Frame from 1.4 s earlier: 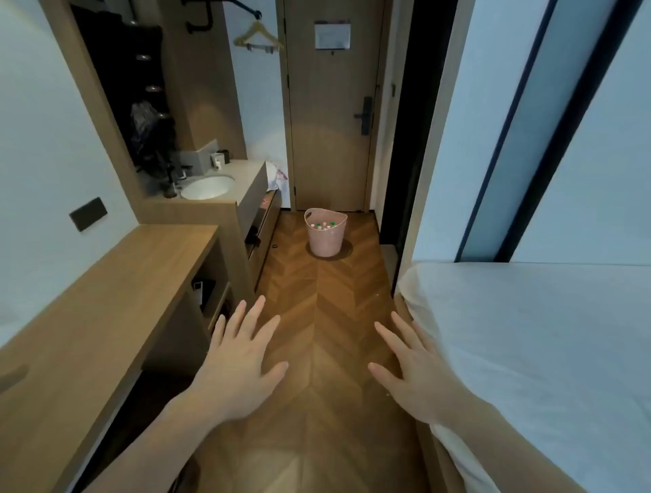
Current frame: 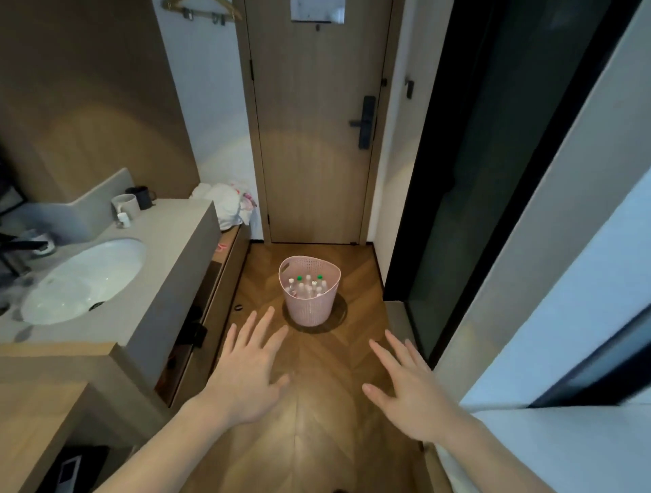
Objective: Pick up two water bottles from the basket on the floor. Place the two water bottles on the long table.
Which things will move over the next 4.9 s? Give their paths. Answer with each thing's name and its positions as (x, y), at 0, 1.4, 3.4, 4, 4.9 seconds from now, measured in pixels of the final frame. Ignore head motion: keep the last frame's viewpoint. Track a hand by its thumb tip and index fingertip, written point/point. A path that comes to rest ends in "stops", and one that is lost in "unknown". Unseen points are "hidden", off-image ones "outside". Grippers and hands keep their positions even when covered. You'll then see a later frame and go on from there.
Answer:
clear unlabeled water bottle: hidden (303, 219) (304, 278) (279, 203) (247, 225)
red-label water bottle: hidden (309, 221) (318, 284) (300, 209) (240, 233)
left hand: (297, 367)/(288, 318) (288, 226)/(284, 220) (303, 279)/(304, 277) (281, 205)/(278, 203) (233, 233)/(229, 234)
right hand: (361, 378)/(371, 333) (319, 224)/(325, 218) (316, 286)/(316, 284) (297, 208)/(298, 207) (233, 223)/(229, 222)

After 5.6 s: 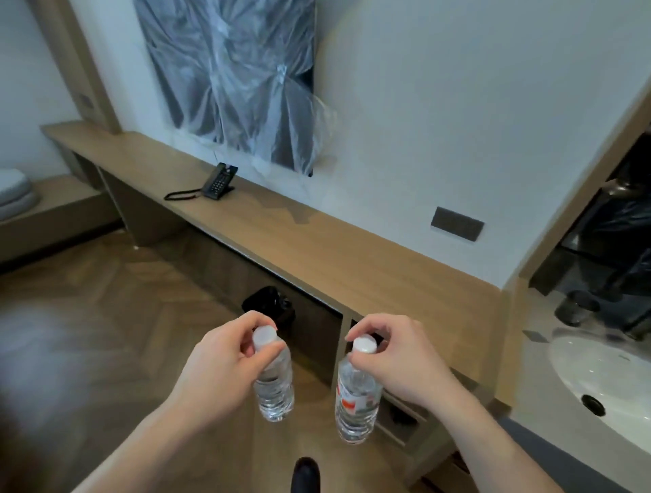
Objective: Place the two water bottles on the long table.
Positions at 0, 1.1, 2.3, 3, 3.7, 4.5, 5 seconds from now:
clear unlabeled water bottle: (272, 376) (88, 176) (57, 131) (49, 107) (76, 110) (91, 112) (77, 93)
red-label water bottle: (358, 391) (137, 171) (101, 120) (81, 109) (95, 105) (94, 106) (86, 97)
left hand: (280, 340)/(275, 336) (97, 167)/(92, 166) (60, 128)/(55, 125) (55, 102)/(53, 102) (82, 109)/(79, 108) (96, 109)/(101, 113) (75, 96)/(82, 95)
right hand: (352, 354)/(348, 343) (153, 174)/(153, 167) (109, 126)/(108, 123) (92, 115)/(91, 112) (107, 113)/(105, 109) (104, 114)/(105, 113) (95, 110)/(103, 99)

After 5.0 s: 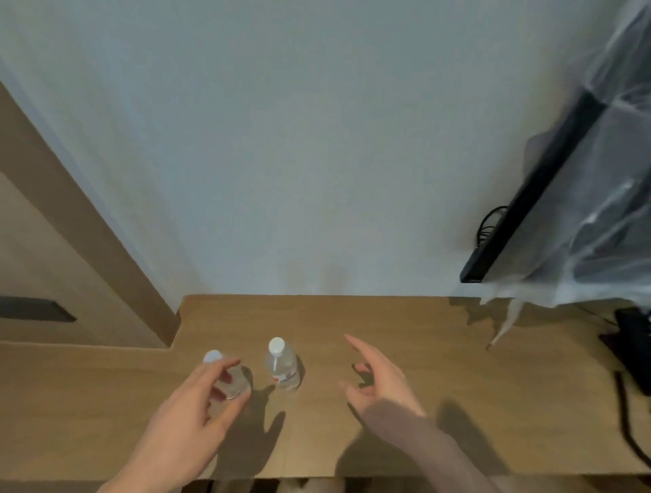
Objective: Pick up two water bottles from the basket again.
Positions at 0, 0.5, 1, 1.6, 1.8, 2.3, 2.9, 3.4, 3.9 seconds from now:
left hand: (249, 398)/(245, 365) outside outside outside outside outside outside unknown
right hand: (338, 384)/(345, 333) outside outside unknown

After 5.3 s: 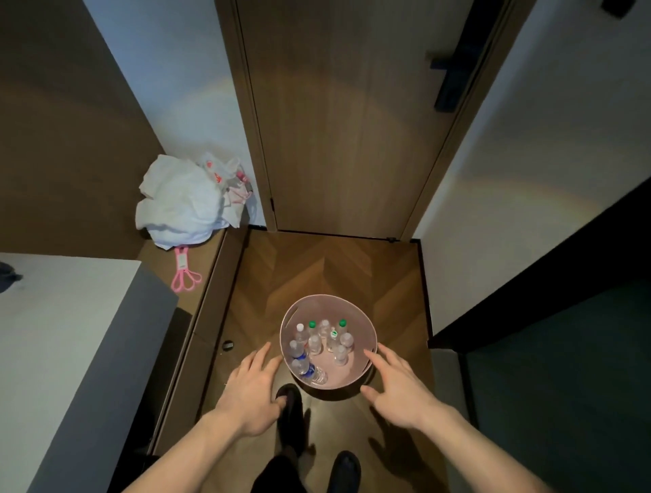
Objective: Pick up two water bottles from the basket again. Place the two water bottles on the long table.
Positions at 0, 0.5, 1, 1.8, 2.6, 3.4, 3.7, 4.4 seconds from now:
clear ribbed water bottle: (314, 345) (314, 345) (314, 345) (315, 349) (280, 314) (174, 479) outside hidden
blue-label water bottle: (341, 355) (341, 355) (341, 355) (337, 354) (316, 304) (216, 397) outside hidden
left hand: (288, 395)/(282, 348) (293, 326)/(291, 318) (312, 338)/(313, 327) (317, 348)/(316, 342) (280, 308)/(278, 305) (143, 487)/(139, 492) outside unknown
right hand: (358, 382)/(362, 341) (342, 331)/(345, 315) (340, 342)/(341, 346) (336, 359)/(339, 351) (315, 295)/(313, 291) (198, 407)/(195, 394) outside unknown

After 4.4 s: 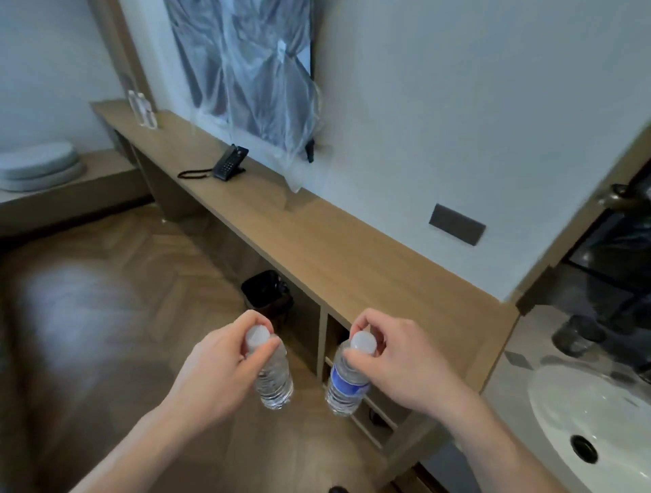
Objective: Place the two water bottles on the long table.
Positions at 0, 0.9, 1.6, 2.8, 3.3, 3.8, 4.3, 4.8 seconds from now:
clear ribbed water bottle: (270, 370) (109, 208) (100, 145) (65, 102) (98, 89) (122, 94) (129, 100) (130, 102)
blue-label water bottle: (351, 376) (183, 215) (158, 158) (108, 110) (132, 98) (145, 103) (146, 108) (146, 109)
left hand: (277, 338)/(268, 339) (110, 189)/(103, 191) (98, 131)/(93, 131) (68, 92)/(66, 92) (101, 83)/(99, 83) (126, 89)/(125, 89) (132, 98)/(133, 97) (133, 97)/(138, 98)
right hand: (345, 351)/(355, 342) (181, 199)/(188, 195) (152, 146)/(159, 145) (105, 99)/(110, 98) (128, 92)/(132, 91) (143, 96)/(145, 95) (145, 102)/(145, 101) (144, 101)/(147, 102)

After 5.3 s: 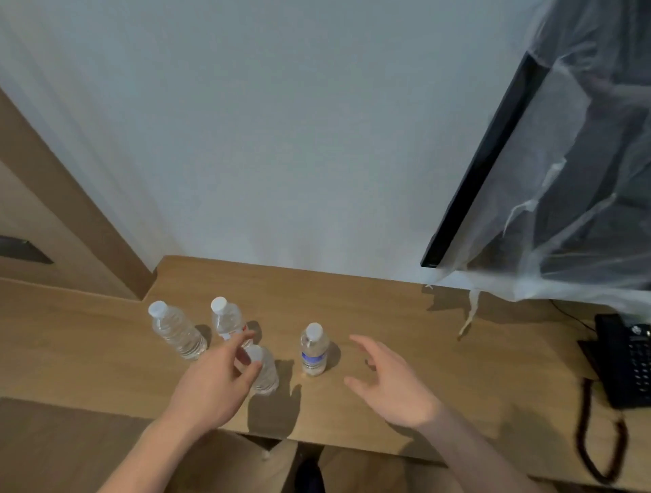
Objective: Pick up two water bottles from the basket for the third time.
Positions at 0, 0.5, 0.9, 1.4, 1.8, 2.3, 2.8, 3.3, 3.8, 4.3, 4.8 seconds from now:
left hand: (263, 359)/(259, 331) (503, 421)/(512, 382) outside outside outside unknown
right hand: (343, 375)/(349, 332) outside/(626, 429) outside unknown

